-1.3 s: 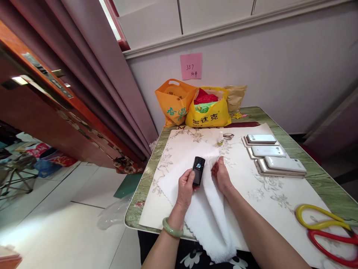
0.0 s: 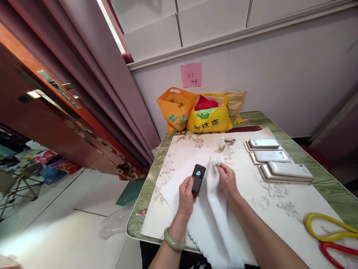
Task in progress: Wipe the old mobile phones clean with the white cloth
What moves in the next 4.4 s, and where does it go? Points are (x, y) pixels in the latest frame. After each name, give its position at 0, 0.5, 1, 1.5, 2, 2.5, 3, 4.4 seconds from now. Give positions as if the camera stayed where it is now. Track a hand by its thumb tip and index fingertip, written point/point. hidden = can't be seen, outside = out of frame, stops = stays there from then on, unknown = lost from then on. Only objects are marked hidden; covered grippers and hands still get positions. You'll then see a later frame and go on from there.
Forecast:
small black mobile phone: (197, 179) (197, 187) (195, 190) (196, 190) (197, 192) (206, 188) stops
left hand: (193, 178)/(196, 183) (196, 180)/(199, 185) (197, 180)/(199, 180) (196, 178)/(198, 177) (202, 182)/(203, 180) (201, 180)/(205, 189) (201, 180)/(205, 188) (199, 178)/(205, 185)
right hand: (216, 166)/(214, 170) (202, 175)/(207, 176) (203, 175)/(207, 170) (223, 208)/(225, 209) (224, 185)/(225, 187) (214, 173)/(213, 179) (212, 175)/(212, 179) (213, 171)/(216, 182)

